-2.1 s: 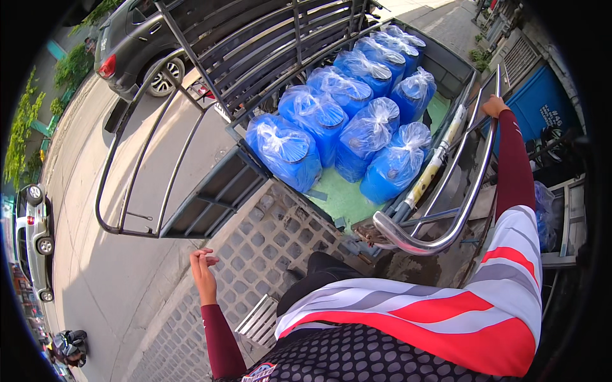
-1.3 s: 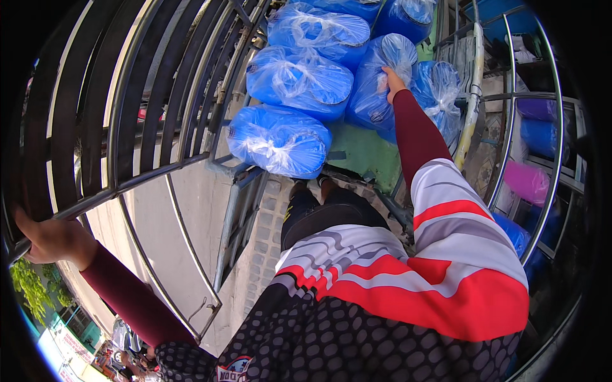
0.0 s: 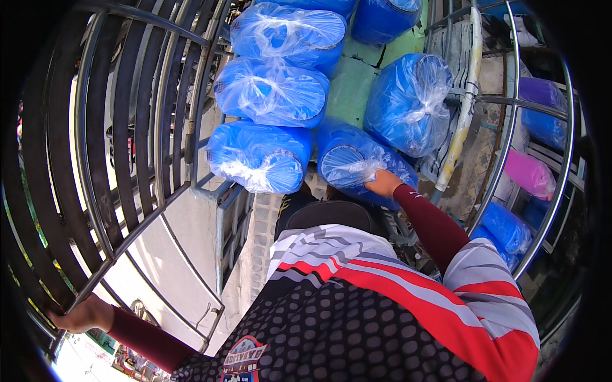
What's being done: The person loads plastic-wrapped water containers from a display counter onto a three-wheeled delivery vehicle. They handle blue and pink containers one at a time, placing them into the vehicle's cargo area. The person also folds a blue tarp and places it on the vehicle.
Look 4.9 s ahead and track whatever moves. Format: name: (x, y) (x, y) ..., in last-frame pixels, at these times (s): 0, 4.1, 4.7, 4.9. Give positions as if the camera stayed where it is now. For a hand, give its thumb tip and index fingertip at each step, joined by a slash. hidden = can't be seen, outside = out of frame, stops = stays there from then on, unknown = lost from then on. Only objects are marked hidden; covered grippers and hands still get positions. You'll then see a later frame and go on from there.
blue water container in plastic wrap: (385, 17) (370, 79) (373, 66) (369, 88)
left hand: (62, 285)/(50, 304) (68, 302)/(59, 322) (60, 291)/(55, 311) (61, 299)/(53, 306)
right hand: (366, 182)/(374, 179) (391, 84)/(386, 82) (393, 70)/(387, 65) (386, 92)/(384, 91)

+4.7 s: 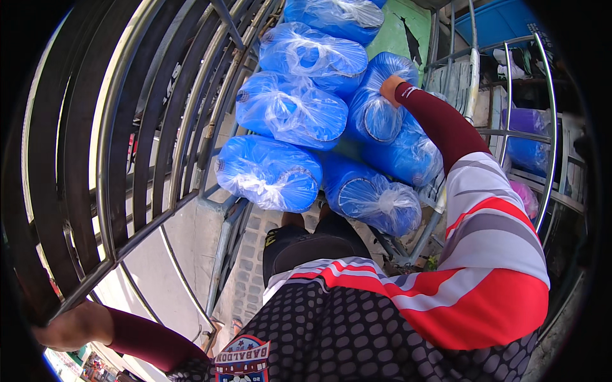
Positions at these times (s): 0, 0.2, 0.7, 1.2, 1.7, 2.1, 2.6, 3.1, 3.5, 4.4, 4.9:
blue water container in plastic wrap: (381, 99) (376, 118) (378, 112) (377, 114) (375, 114) (373, 120) (370, 119) (382, 123) stops
dark metal tailgate panel: (228, 250) (228, 250) (228, 250) (228, 250) hidden hidden hidden (229, 250) (225, 239) (256, 249) (304, 245)
right hand: (398, 104)/(393, 99) (392, 124)/(389, 123) (392, 114)/(387, 113) (383, 64)/(387, 67) (386, 67)/(387, 68) (381, 69)/(383, 71) (377, 66)/(379, 70) (385, 185)/(376, 197) (364, 265)/(356, 278) (380, 240)/(388, 233) (383, 240)/(392, 231)

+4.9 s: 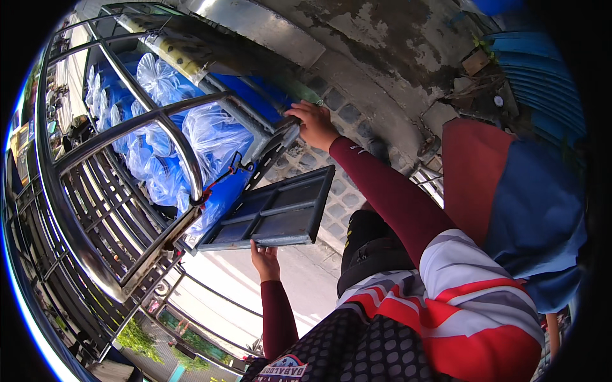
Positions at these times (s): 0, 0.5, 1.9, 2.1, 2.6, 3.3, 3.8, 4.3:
dark metal tailgate panel: (270, 212) (231, 204) (229, 200) (228, 202) (223, 212) (223, 212) (223, 212) hidden
chrome tubular swing gate: (206, 320) (206, 320) (206, 320) (206, 320) (213, 325) (225, 312) (183, 295) (176, 274)
left hand: (251, 243)/(259, 237) (262, 209)/(241, 192) (246, 197)/(239, 183) (245, 200)/(236, 186) (217, 374)/(215, 381) (251, 363)/(263, 359) (189, 305)/(157, 292) (134, 294)/(129, 259)
right hand: (301, 127)/(288, 113) (322, 108)/(331, 97) (335, 109)/(333, 102) (329, 120)/(328, 114) (365, 126)/(373, 128) (327, 170)/(330, 169) (260, 276)/(214, 254) (216, 270)/(198, 248)

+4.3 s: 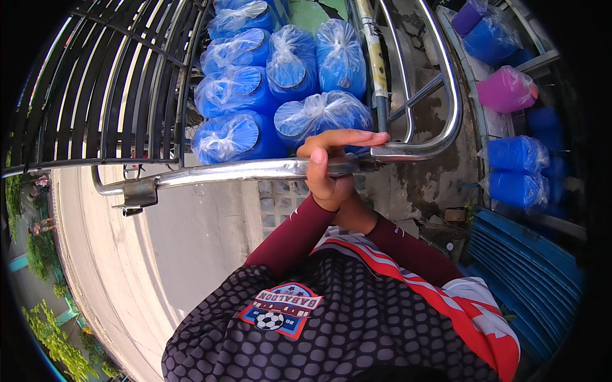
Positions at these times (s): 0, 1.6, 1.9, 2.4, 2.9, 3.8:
chrome tubular swing gate: (244, 172) (262, 171) (254, 163) (255, 158) (240, 167) hidden
red bungee cord with black hook: hidden (378, 171) (353, 165) (341, 161) hidden hidden
left hand: (315, 152)/(364, 134) (329, 182)/(328, 172) (322, 174)/(318, 164) (324, 168)/(328, 158) (329, 200)/(322, 200) (444, 123)/(445, 124)
right hand: (310, 204)/(309, 175) (381, 167)/(384, 158) (354, 180)/(356, 176) (336, 166)/(334, 169) (398, 229)/(396, 229) (486, 207)/(487, 205)

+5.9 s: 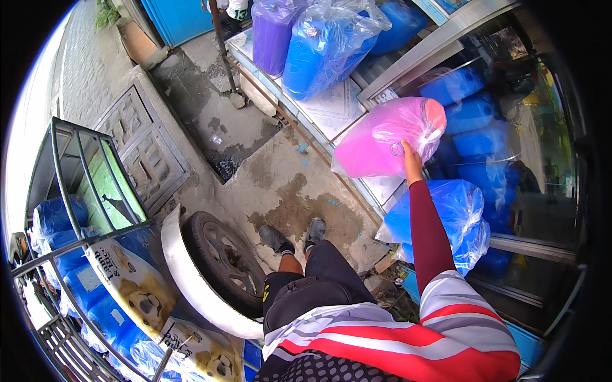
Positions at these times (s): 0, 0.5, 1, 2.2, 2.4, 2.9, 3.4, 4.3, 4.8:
pink water container in plastic wrap: (387, 137) (375, 141) (390, 148) (309, 124) (218, 85) hidden (42, 196) (120, 263) (130, 297)
right hand: (403, 139)/(403, 146) (406, 122)/(402, 127) (419, 142)/(414, 143) (356, 133)/(341, 127) (244, 59)/(229, 60) unknown

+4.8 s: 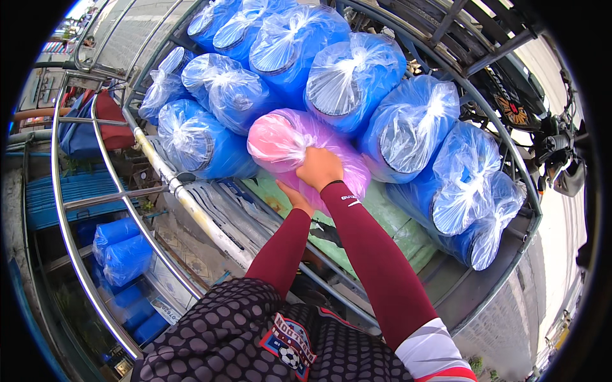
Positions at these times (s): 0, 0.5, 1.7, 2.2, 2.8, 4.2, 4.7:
pink water container in plastic wrap: (306, 155) (331, 167) (331, 167) (331, 167) hidden hidden hidden
left hand: (275, 178)/(295, 166) (357, 276)/(339, 271) (400, 295)/(401, 270) (421, 278)/(441, 257) (278, 329)/(283, 331) outside/(192, 380) outside/(190, 372)
right hand: (303, 170)/(311, 160) (359, 328)/(361, 323) (179, 280)/(175, 275) (162, 325)/(165, 325) (181, 351)/(180, 353) (175, 364)/(178, 362) (170, 366)/(183, 368)

